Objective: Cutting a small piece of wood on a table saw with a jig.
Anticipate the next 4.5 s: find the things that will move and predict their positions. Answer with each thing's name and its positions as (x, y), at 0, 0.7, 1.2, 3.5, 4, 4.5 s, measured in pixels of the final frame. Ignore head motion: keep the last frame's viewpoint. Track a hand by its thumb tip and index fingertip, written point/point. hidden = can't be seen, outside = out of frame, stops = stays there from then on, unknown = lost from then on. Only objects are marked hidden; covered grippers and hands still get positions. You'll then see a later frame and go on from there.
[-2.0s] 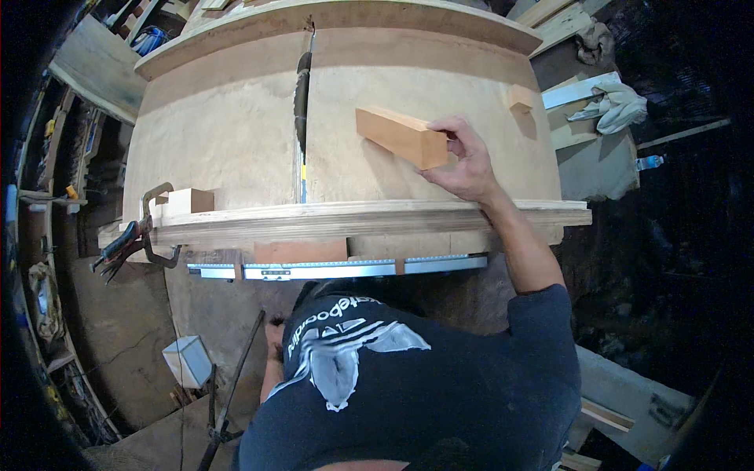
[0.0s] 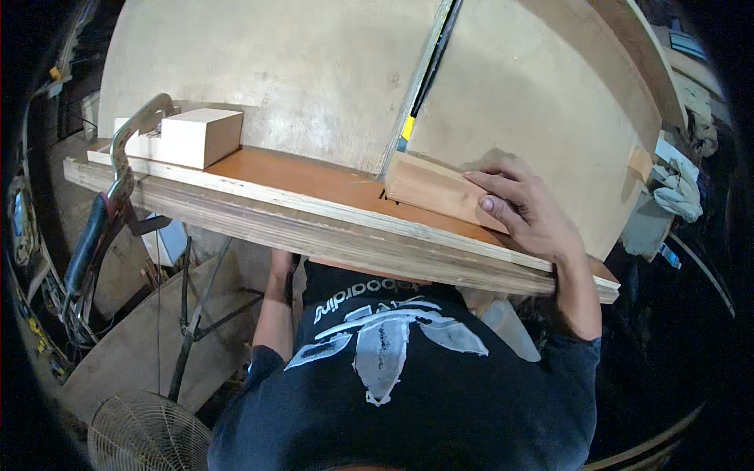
rectangular wood block: (448, 192) (446, 193) (447, 193) (458, 187) (478, 174) (477, 171)
plywood crosscut sled jig: (383, 100) (383, 100) (383, 100) (383, 100) (425, 118) (425, 100)
left hand: (290, 231)/(284, 219) (297, 227)/(295, 218) (296, 220)/(296, 211) unknown
right hand: (483, 202)/(470, 176) (484, 206)/(476, 180) (485, 212)/(478, 180) (476, 262)/(489, 213) (474, 237)/(504, 194) (477, 232)/(508, 189)

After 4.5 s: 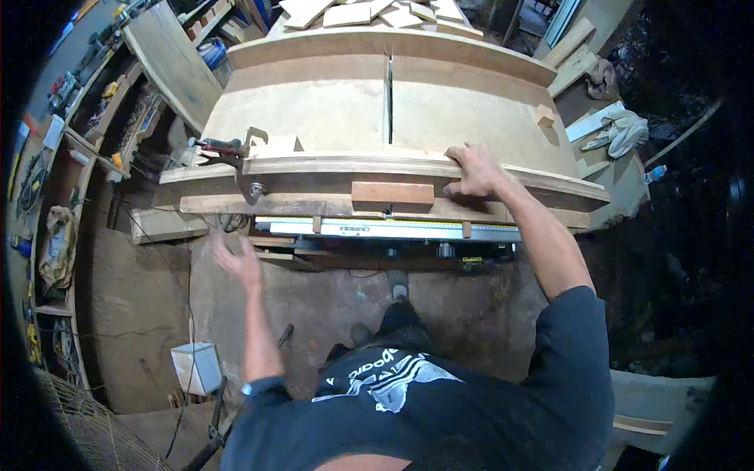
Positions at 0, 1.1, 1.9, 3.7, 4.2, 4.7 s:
rectangular wood block: (426, 153) (418, 145) (418, 150) (492, 142) (482, 140) (478, 143)
plywood crosscut sled jig: (383, 125) (383, 116) (392, 118) (424, 125) stops
left hand: (246, 236)/(226, 231) (225, 170)/(226, 168) (224, 191)/(216, 173) (293, 346)/(294, 344) (311, 331)/(307, 329) (346, 309)/(339, 312)
right hand: (450, 189)/(451, 158) (443, 182)/(443, 151) (441, 188)/(442, 158) (523, 162)/(535, 141) (505, 162)/(516, 137) (511, 142)/(512, 123)

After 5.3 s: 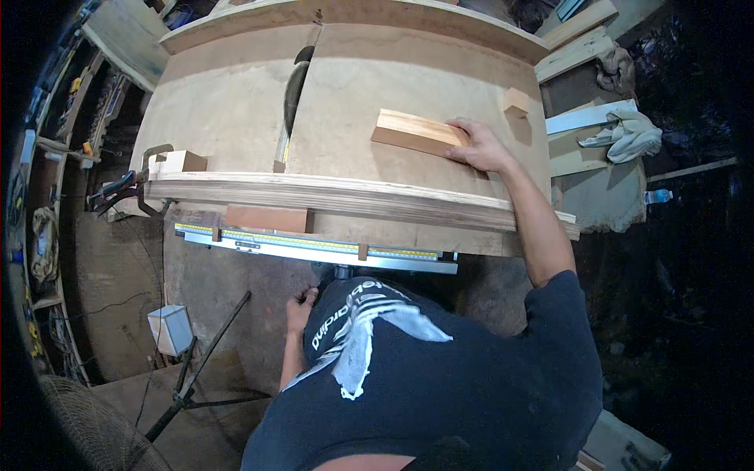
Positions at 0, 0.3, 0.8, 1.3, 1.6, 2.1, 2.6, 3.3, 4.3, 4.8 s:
left hand: (314, 291)/(310, 289) (304, 293)/(300, 290) (298, 295)/(294, 292) (298, 297)/(292, 293) (296, 300)/(293, 297) (300, 302)/(294, 295) (301, 302)/(295, 294) (301, 302)/(293, 292) (306, 293)/(300, 283) (308, 295)/(302, 286)

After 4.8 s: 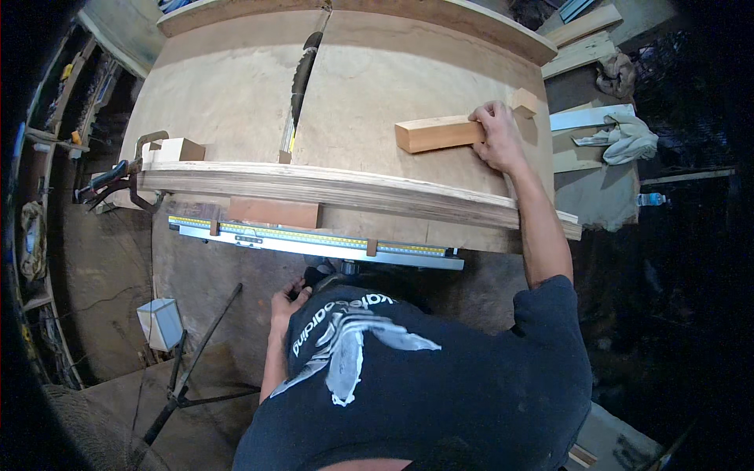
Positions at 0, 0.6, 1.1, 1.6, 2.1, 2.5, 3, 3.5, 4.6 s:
rectangular wood block: (441, 134) (443, 142) (443, 114) (453, 94) (443, 104) stops
left hand: (307, 290)/(300, 281) (304, 291)/(295, 281) (314, 275)/(310, 249) (444, 103)/(423, 83) (440, 115)/(423, 96) stops
right hand: (480, 139)/(476, 118) (475, 144)/(473, 117) (458, 131)/(458, 128) (458, 113)/(447, 112) (452, 119)/(445, 128) stops

